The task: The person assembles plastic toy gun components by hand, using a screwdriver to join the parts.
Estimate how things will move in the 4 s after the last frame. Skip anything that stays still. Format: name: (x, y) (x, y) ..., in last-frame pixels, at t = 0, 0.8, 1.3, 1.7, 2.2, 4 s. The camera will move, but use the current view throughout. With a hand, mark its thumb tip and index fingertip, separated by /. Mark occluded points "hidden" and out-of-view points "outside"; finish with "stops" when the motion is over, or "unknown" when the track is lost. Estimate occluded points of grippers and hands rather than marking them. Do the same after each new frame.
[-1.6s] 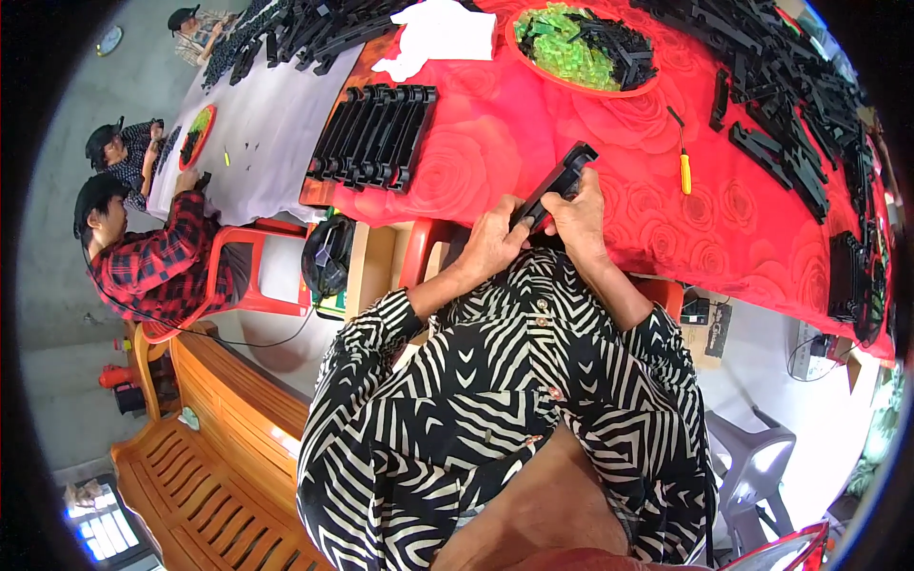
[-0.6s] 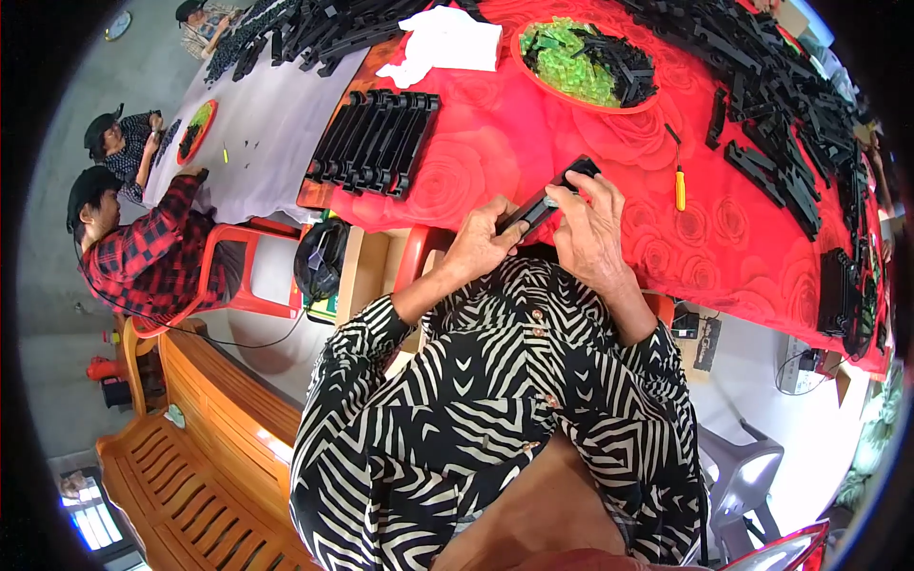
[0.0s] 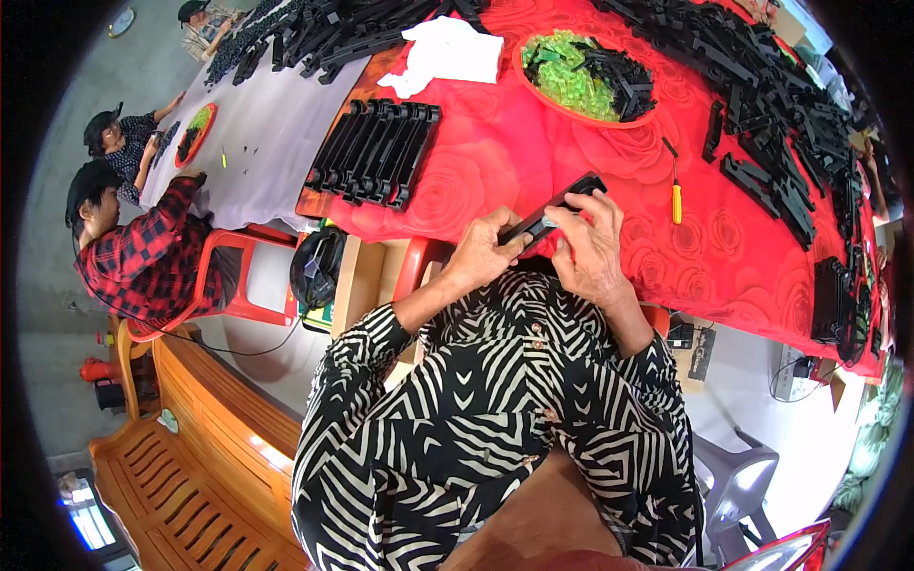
long black plastic toy gun part: (550, 213) (543, 206) (552, 201) (558, 208) (568, 221) (565, 223)
left hand: (529, 235)/(521, 234) (521, 229)/(511, 231) (531, 228)/(522, 228) (536, 232)/(527, 235) (545, 242)/(532, 240) (552, 234)/(555, 251)
right hand: (569, 239)/(556, 201) (576, 236)/(575, 197) (593, 235)/(617, 195) (603, 206)/(614, 161) (609, 207)/(583, 190) (577, 217)/(570, 204)

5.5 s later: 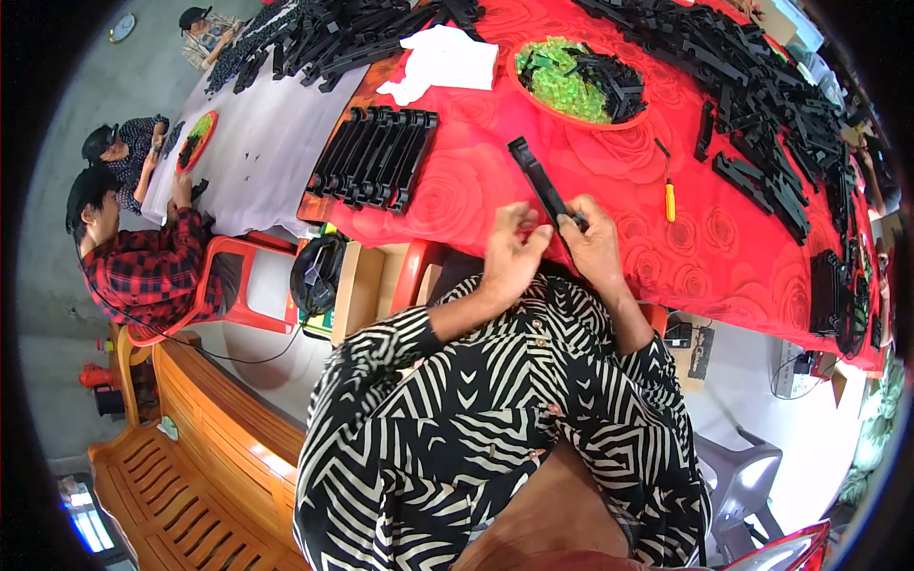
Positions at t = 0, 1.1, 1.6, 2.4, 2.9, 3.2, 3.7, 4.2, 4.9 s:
long black plastic toy gun part: (544, 188) (548, 235) (540, 242) (539, 246) (543, 256) (537, 258) (537, 241) (534, 220) (520, 224)
left hand: (543, 223)/(533, 210) (522, 236)/(518, 234) (529, 244)/(520, 243) (536, 246)/(530, 242) (543, 256)/(537, 258) (538, 258)/(532, 263) (511, 225)/(514, 242) (482, 242)/(474, 208) (487, 242)/(477, 210)
right hand: (562, 217)/(568, 215) (571, 233)/(577, 207) (563, 229)/(567, 227) (560, 235)/(566, 230) (556, 243)/(561, 240) (550, 246)/(557, 242) (574, 221)/(580, 218) (593, 211)/(597, 207) (585, 209)/(582, 212)

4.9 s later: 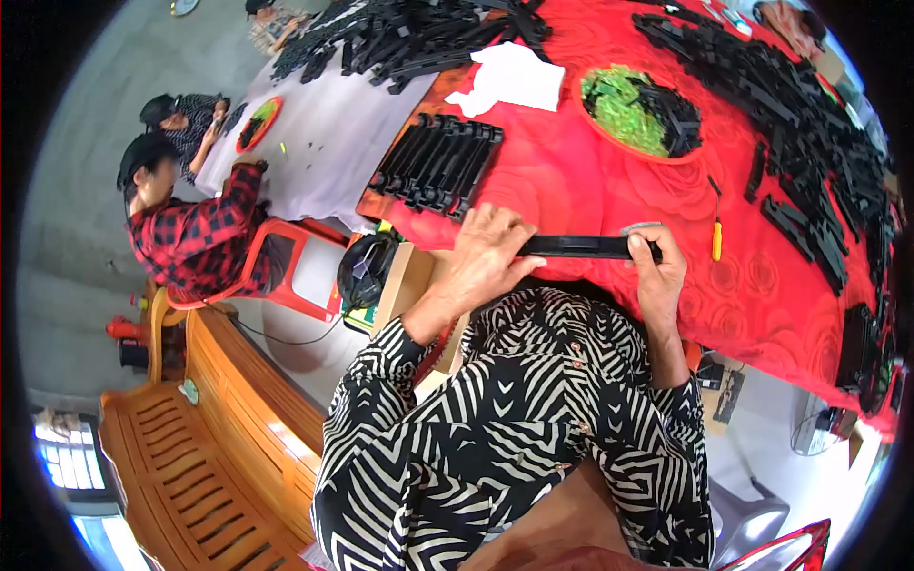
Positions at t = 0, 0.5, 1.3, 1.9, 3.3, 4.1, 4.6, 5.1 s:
long black plastic toy gun part: (571, 247) (509, 196) (487, 174) stops
left hand: (537, 261)/(531, 229) (504, 227)/(482, 219) (479, 199)/(462, 189) (475, 197)/(461, 188) (546, 245)/(547, 197) (551, 240)/(549, 217) (554, 243)/(552, 221) (558, 242)/(557, 220)
right hand: (633, 239)/(630, 241) (643, 229)/(652, 212) (632, 237)/(642, 223) (739, 221)/(747, 221) (633, 252)/(627, 231) (666, 209)/(669, 195) (630, 117)/(638, 114) (647, 113)/(653, 110)

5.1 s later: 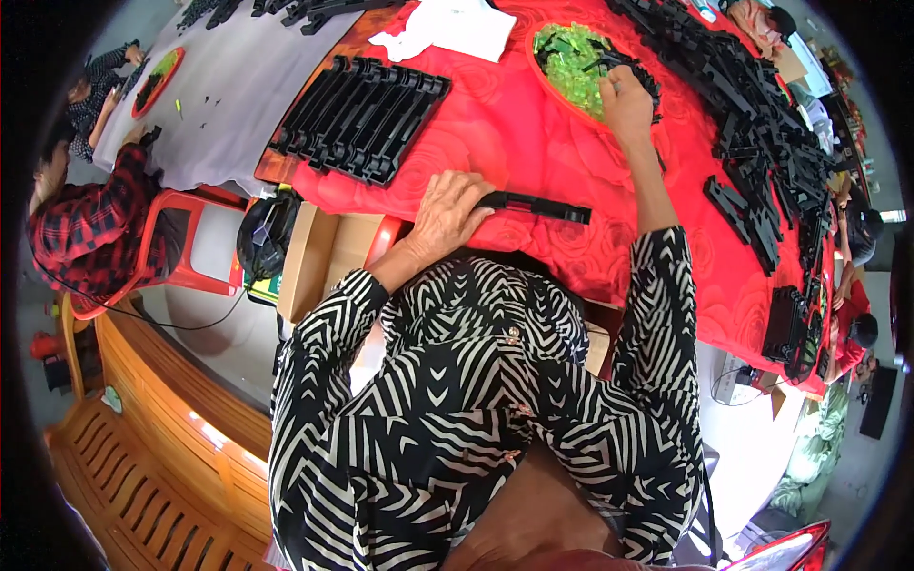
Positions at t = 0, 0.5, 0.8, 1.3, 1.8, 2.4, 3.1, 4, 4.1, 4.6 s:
left hand: (486, 211)/(488, 186) (480, 214)/(484, 190) (478, 214)/(481, 189) (479, 217)/(483, 194) (497, 220)/(505, 199) (495, 217)/(505, 206) (491, 220)/(513, 199) stops
right hand: (600, 80)/(607, 77) (529, 216)/(530, 203) (530, 221)/(519, 203) (531, 222)/(518, 205) (535, 218)/(527, 205) (532, 217)/(527, 205) (533, 214)/(530, 204) (529, 215)/(532, 207) (529, 214)/(532, 207) (531, 207)/(536, 204)

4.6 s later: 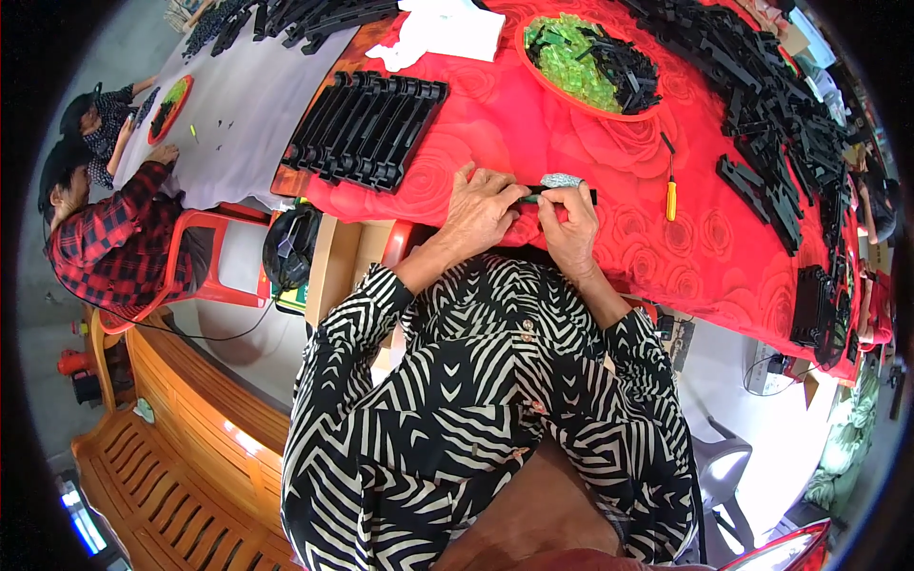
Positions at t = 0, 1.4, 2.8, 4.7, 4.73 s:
long black plastic toy gun part: (531, 193) (527, 191) (563, 174) (567, 194) (565, 195)
small translucent green insert: (530, 198) hidden (545, 179) hidden hidden
left hand: (512, 215)/(523, 193) (504, 204)/(514, 193) (519, 192)/(522, 183) (546, 212)/(547, 188) (545, 212)/(546, 188)
right hand: (544, 199)/(548, 195) (534, 207)/(536, 193) (617, 161)/(617, 138) (591, 162)/(596, 142) (589, 162)/(594, 142)

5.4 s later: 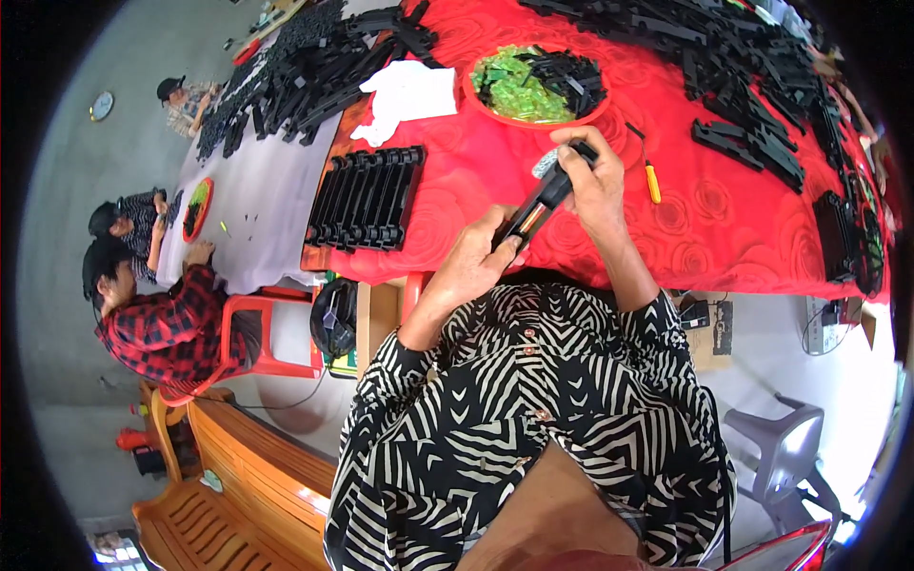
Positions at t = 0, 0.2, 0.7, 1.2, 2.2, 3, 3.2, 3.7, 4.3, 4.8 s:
long black plastic toy gun part: (540, 206) (538, 202) (535, 202) (537, 201) (525, 209) (545, 228) (558, 233) (560, 239) (566, 231) (547, 199)
right hand: (563, 148)/(553, 138) (561, 146)/(554, 134) (558, 147)/(554, 138) (558, 146)/(554, 137) (537, 171)/(541, 148) (543, 192)/(534, 163) (578, 172)/(547, 169) (576, 165)/(548, 179) (598, 156)/(568, 169) (632, 127)/(588, 112)

